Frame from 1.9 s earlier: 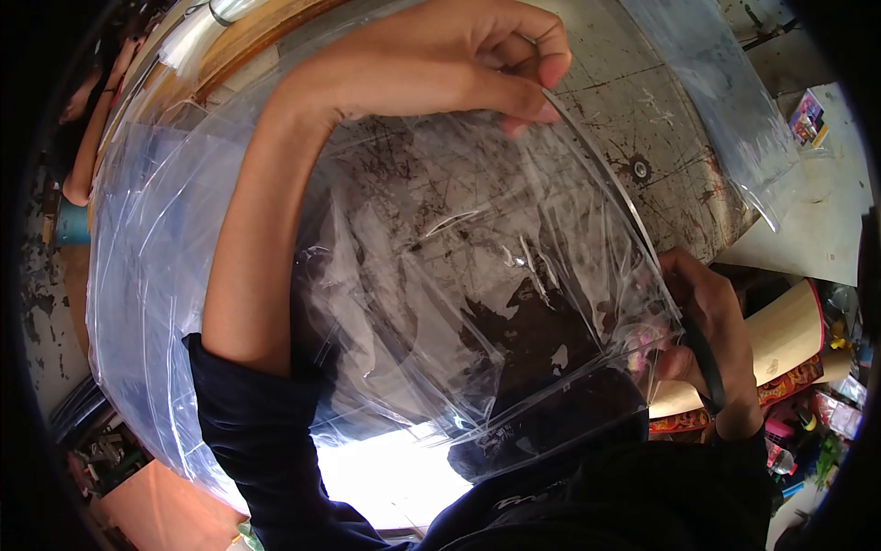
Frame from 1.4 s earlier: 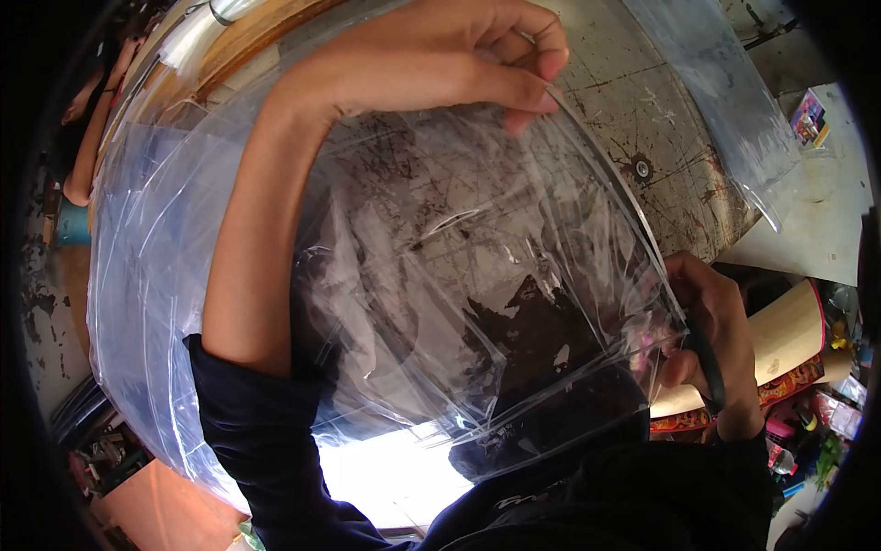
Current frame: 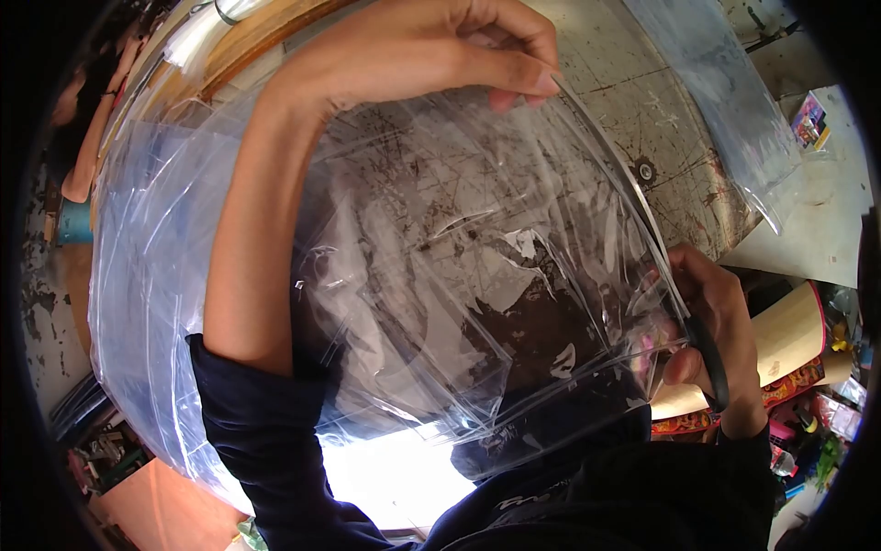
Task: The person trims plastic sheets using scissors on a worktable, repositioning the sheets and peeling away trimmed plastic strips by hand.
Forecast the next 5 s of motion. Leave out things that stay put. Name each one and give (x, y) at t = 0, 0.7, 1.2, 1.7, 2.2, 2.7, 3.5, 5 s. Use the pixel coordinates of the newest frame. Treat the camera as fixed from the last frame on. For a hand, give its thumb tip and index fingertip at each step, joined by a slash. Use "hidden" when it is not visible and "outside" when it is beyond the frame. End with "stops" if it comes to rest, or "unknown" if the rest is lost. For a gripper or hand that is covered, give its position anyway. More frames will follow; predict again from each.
black-handled scissors: (670, 285) (669, 283) (669, 280) (670, 279) (670, 278) (667, 277) (662, 272) (667, 164)
clear plastic sheet: (479, 275) (477, 275) (476, 272) (475, 270) (475, 271) (474, 271) (473, 269) (396, 225)
left hand: (556, 92)/(539, 107) (557, 95)/(537, 100) (548, 96)/(535, 65) (549, 87)/(536, 61) unknown
right hand: (676, 390)/(660, 267) (667, 390)/(658, 273) (659, 385)/(652, 269) (654, 385)/(656, 262) (652, 384)/(654, 272) (657, 381)/(656, 265) (648, 377)/(649, 262) (631, 209)/(618, 165)

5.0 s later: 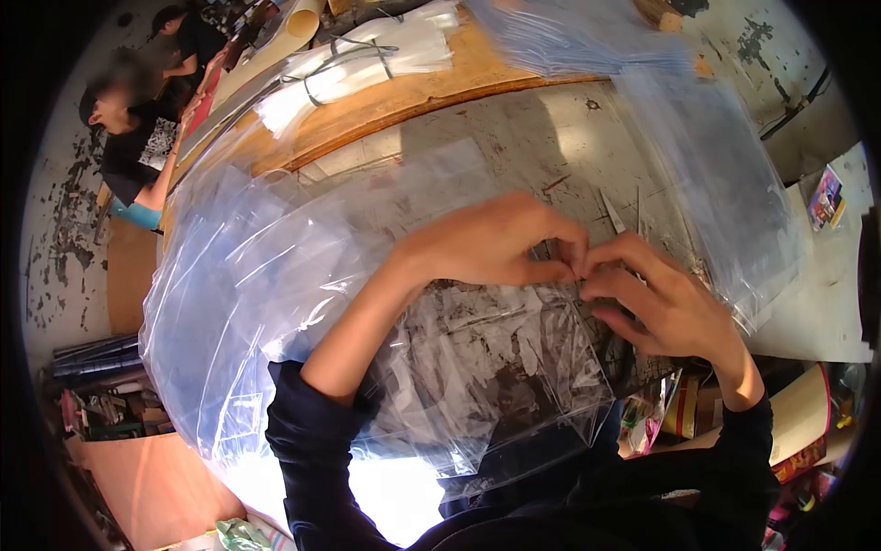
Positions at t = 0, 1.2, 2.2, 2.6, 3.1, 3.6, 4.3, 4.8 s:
black-handled scissors: (618, 227) (618, 227) (618, 227) (618, 227) (618, 227) (652, 287) (629, 411) (613, 427)
clear plastic sheet: (434, 317) (412, 288) (419, 300) (425, 297) (430, 293) (431, 304) (438, 333) (441, 334)
left hand: (560, 279)/(574, 271) (540, 371)/(580, 344) (552, 373)/(589, 341) (551, 381)/(596, 343) (544, 342)/(573, 290) (537, 307)/(569, 287) (585, 314)/(585, 308) (586, 327)/(573, 319)
right hand: (602, 321)/(587, 294) (585, 214)/(584, 200) unknown

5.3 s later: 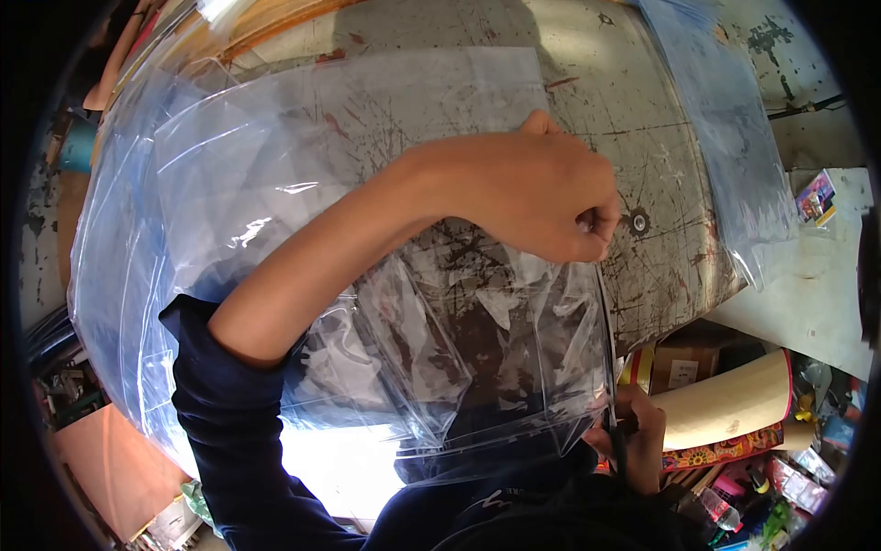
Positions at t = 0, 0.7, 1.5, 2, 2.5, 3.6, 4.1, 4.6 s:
black-handled scissors: (611, 393) (612, 380) (610, 371) (607, 372) (599, 368) (603, 375) (620, 364) (620, 363)
clear plastic sheet: (392, 262) (395, 251) (403, 243) (403, 243) (388, 258) (386, 260) (402, 264) (400, 258)
left hand: (585, 255)/(576, 247) (597, 240)/(594, 226) (587, 211)/(576, 200) (583, 208)/(568, 200) (591, 207)/(588, 203) (580, 360)/(564, 315) (602, 410)/(605, 353) (576, 361)/(558, 310)
right hand: (569, 439)/(601, 404) (584, 446)/(594, 392) (583, 441)/(593, 385) (568, 439)/(593, 383) (570, 416)/(577, 379) (592, 447)/(575, 383) (599, 426)/(614, 364) (586, 430)/(600, 378)

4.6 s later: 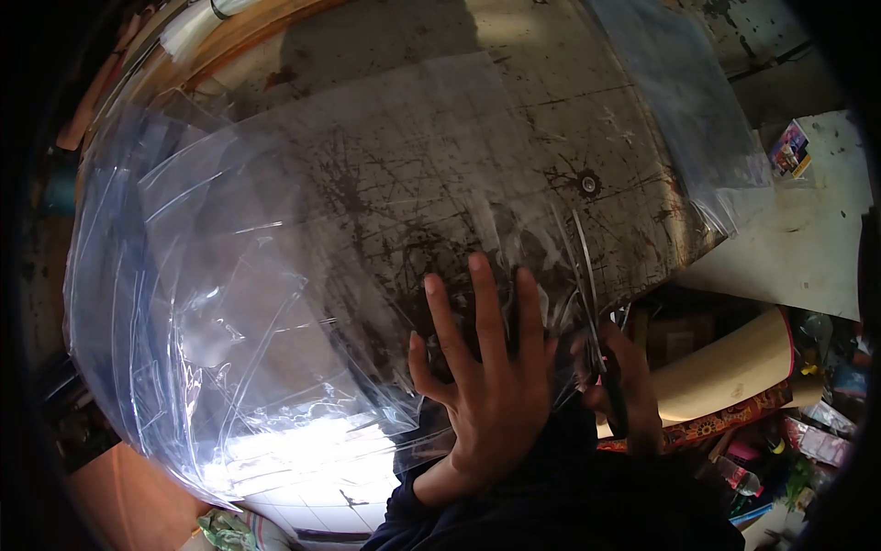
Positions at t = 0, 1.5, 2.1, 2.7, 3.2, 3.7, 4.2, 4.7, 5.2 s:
black-handled scissors: (595, 331) (591, 319) (591, 315) (591, 315) (590, 313) (589, 308) (589, 310) (588, 311) (651, 279)
clear plastic sheet: (358, 251) (356, 236) (359, 230) (363, 225) (361, 225) (363, 223) (364, 222) (367, 220) (373, 231)
left hand: (547, 334)/(518, 283) (564, 327)/(564, 284) (557, 323)/(567, 283) stops
right hand: (567, 404)/(579, 351) (570, 407)/(578, 345) (576, 405)/(588, 341) (569, 407)/(580, 350) (574, 406)/(597, 327) (574, 397)/(589, 334) (566, 404)/(585, 343) (561, 402)/(587, 352) (628, 340)/(668, 274)

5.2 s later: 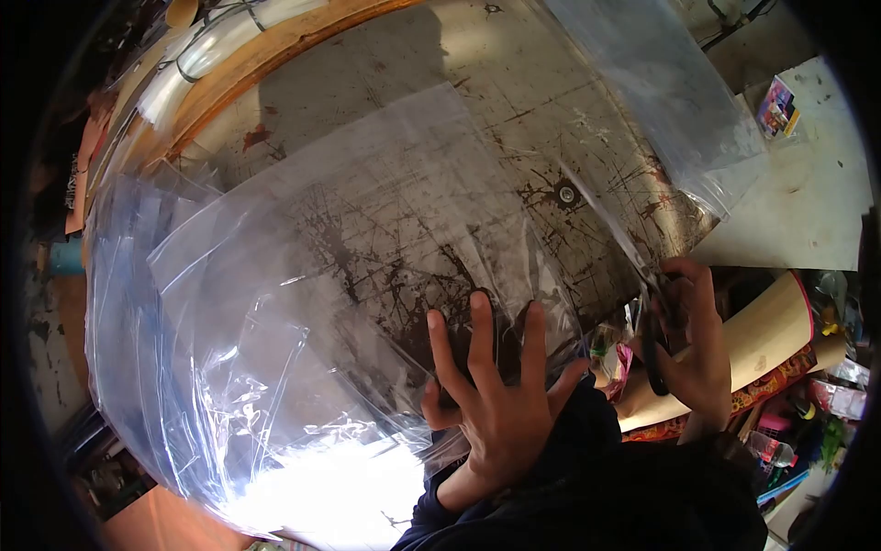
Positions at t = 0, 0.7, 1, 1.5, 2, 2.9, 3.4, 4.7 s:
black-handled scissors: (644, 278) (611, 202) (611, 202) (611, 202) (611, 202) (611, 202) (611, 202) (630, 349)
clear plastic sheet: (365, 273) (354, 294) (352, 290) (348, 281) (345, 275) (322, 321) (363, 266) (357, 333)
left hand: (579, 357)/(527, 315) (567, 349)/(538, 341) (568, 346)/(539, 334) (572, 326)/(521, 276) (576, 328)/(523, 275) (484, 430)/(486, 368) (534, 257)/(526, 213) (544, 264)/(517, 275)
right hand: (629, 342)/(663, 269) (598, 335)/(586, 329) (587, 331)/(579, 319) (577, 301)/(571, 275) (576, 143)/(574, 126) (525, 332)/(528, 311) (564, 266)/(574, 249) (612, 413)/(629, 361)

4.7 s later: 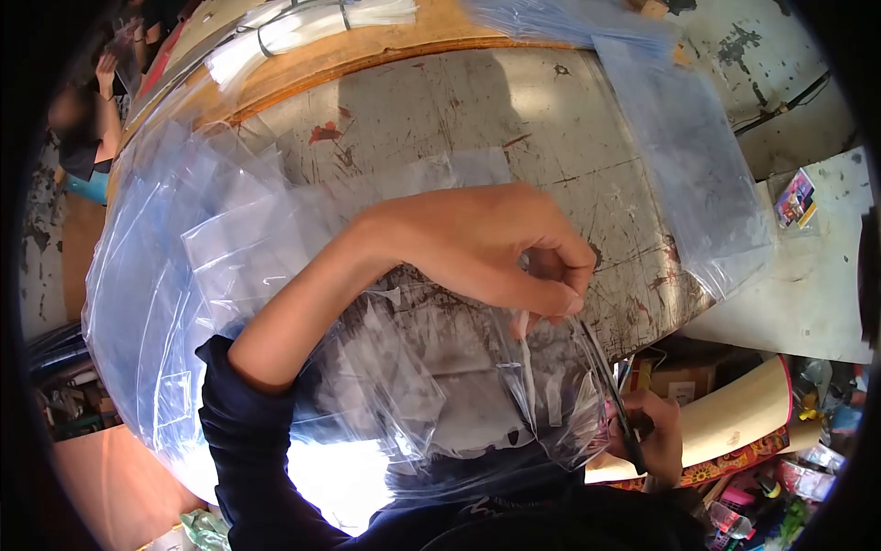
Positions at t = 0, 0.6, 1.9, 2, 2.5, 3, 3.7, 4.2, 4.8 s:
black-handled scissors: (615, 399) (617, 399) (614, 402) (617, 406) (607, 394) (599, 392) (613, 396) (610, 405) (601, 396)
clear plastic sheet: (399, 337) (393, 333) (390, 327) (393, 328) (393, 315) (384, 317) (400, 333) (405, 335) (401, 329)
left hand: (567, 313)/(543, 317) (565, 306)/(545, 309) (559, 299)/(547, 305) (561, 299)/(546, 308) (466, 188)/(476, 175) (505, 203)/(488, 199) (552, 281)/(547, 268) (551, 270)/(534, 250) (555, 266)/(542, 226)
right hand: (589, 452)/(612, 410) (592, 451)/(614, 416) (587, 467)/(604, 422) (588, 474)/(605, 428) (584, 461)/(601, 426) (580, 455)/(594, 422) (580, 468)/(601, 395) (586, 484)/(583, 411) (568, 471)/(578, 408)

